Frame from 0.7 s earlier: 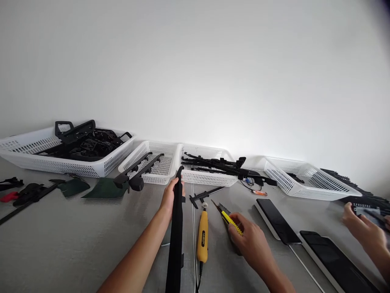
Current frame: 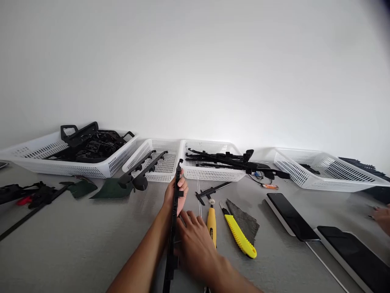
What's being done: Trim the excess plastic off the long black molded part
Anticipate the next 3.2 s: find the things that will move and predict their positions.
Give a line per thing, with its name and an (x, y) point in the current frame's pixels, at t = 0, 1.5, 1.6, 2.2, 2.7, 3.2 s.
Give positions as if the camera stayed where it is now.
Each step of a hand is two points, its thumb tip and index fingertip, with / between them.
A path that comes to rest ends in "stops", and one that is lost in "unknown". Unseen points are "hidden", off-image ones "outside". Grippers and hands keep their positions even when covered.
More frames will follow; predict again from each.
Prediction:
long black molded plastic part: (174, 228) (200, 224) (202, 224) (201, 226) stops
left hand: (179, 175)/(183, 172) (201, 183)/(209, 187) (202, 183)/(212, 198) (205, 185)/(209, 202) (204, 183)/(208, 200) (203, 185)/(210, 197)
right hand: (174, 249)/(172, 226) (219, 185)/(216, 187) (219, 186)/(216, 186) (221, 185)/(217, 186) (220, 186)/(216, 187) (217, 189)/(212, 190)

